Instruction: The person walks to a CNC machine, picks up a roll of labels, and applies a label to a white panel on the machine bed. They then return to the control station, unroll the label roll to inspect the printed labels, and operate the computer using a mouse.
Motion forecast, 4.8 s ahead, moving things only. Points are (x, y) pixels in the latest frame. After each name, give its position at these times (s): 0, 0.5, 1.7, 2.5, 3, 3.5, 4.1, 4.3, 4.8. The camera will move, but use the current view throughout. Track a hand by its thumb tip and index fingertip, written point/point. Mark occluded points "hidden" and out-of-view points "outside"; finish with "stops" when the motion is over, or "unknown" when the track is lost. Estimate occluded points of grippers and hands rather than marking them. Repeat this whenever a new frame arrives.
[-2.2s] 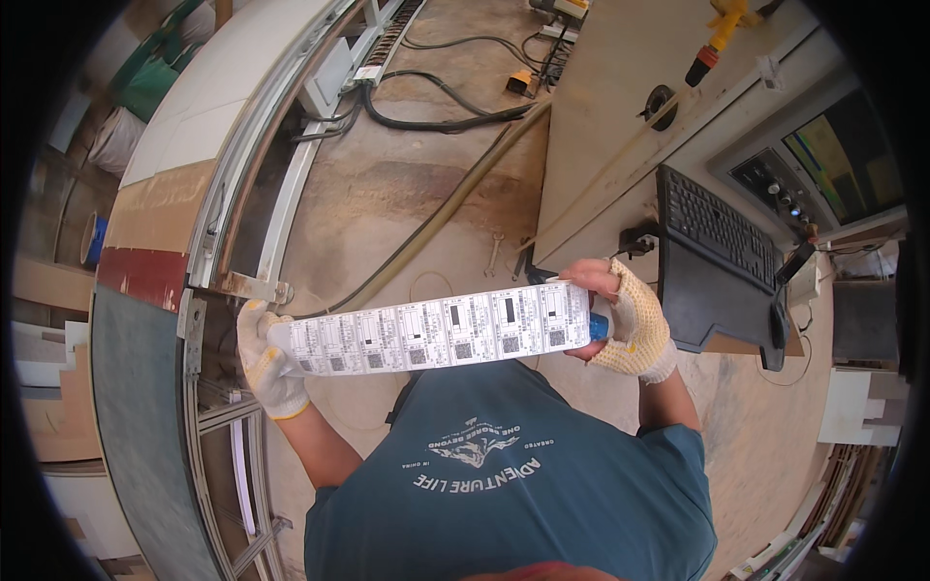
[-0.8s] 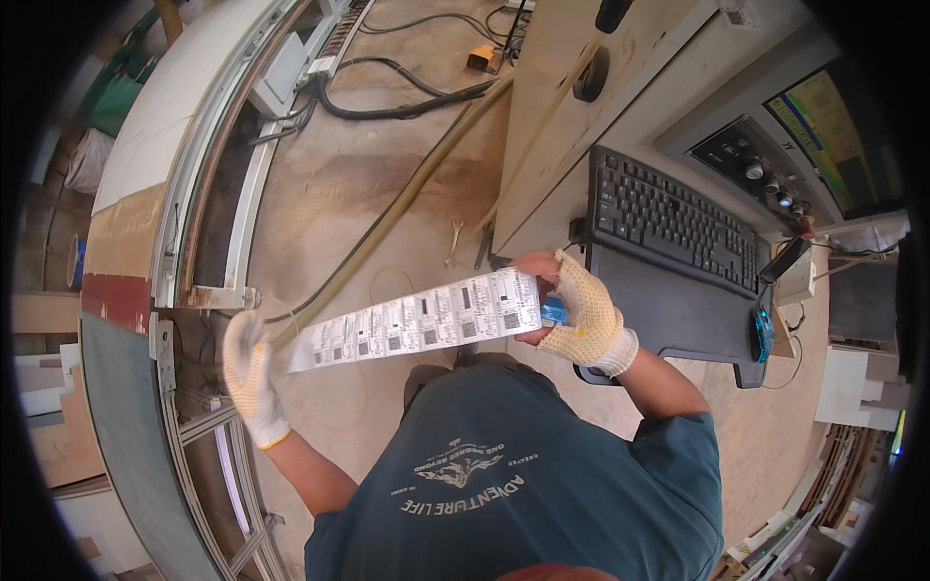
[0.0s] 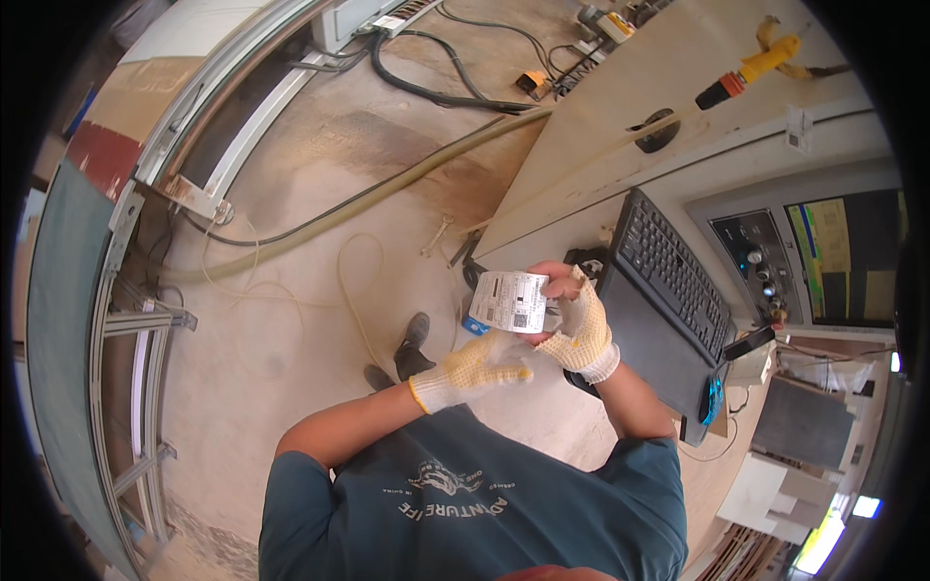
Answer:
white roll of printed labels: (511, 302) (483, 319) (487, 337) (573, 342) (636, 334) stops
black and blue computer mouse: (711, 399) (711, 399) (711, 399) (711, 399) (701, 383) stops
left hand: (533, 378)/(541, 324) (464, 324)/(486, 302) (433, 337)/(462, 303) (556, 336)/(537, 301) (607, 321)/(612, 302) (591, 364)/(595, 349) (590, 369)/(590, 350) (590, 368)/(591, 351) (587, 368)/(584, 349)
right hand: (518, 334)/(541, 294) (509, 349)/(532, 308) (501, 355)/(517, 309) (566, 408)/(596, 359) (691, 387)/(712, 376) (684, 382)/(704, 367) stops

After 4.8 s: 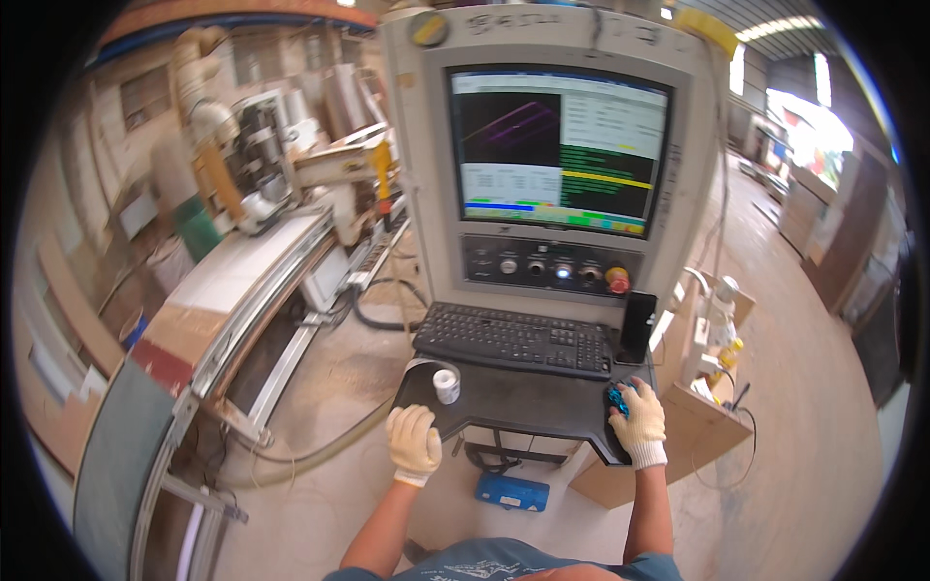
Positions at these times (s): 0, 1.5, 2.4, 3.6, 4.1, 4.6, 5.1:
left hand: (437, 428)/(431, 416) (436, 426)/(431, 416) (543, 505)/(549, 497) (545, 491)/(549, 488) stops

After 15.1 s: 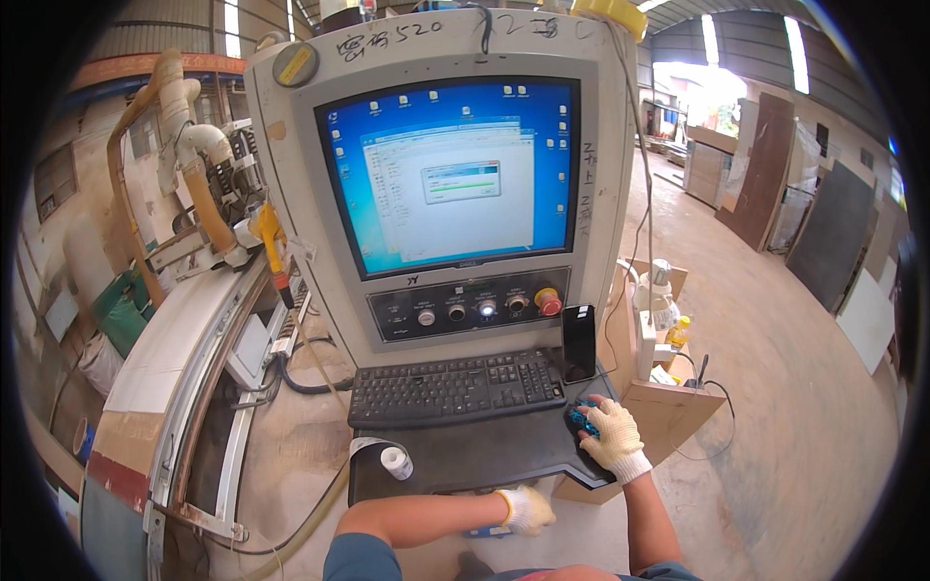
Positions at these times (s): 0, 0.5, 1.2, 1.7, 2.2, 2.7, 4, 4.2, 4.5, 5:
left hand: (535, 530)/(538, 524) (535, 530)/(535, 524) (535, 529)/(538, 522) (533, 529)/(538, 522) (535, 521)/(539, 516) (553, 528)/(552, 521) (391, 494)/(383, 482) (394, 494)/(384, 482) (414, 498)/(393, 485) (413, 498)/(396, 488)

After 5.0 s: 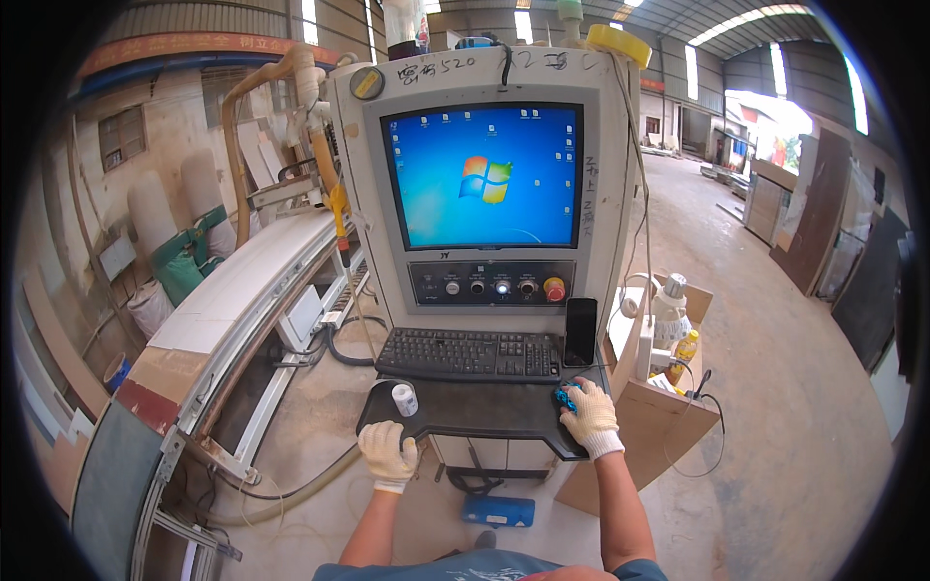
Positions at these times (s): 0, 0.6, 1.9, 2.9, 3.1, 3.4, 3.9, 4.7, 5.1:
right hand: (564, 413)/(566, 390) (565, 412)/(567, 390) (569, 417)/(569, 396) (569, 414)/(574, 389) (572, 412)/(577, 387) (580, 408)/(586, 382) (572, 417)/(573, 392) (566, 419)/(563, 397) (567, 420)/(565, 393)

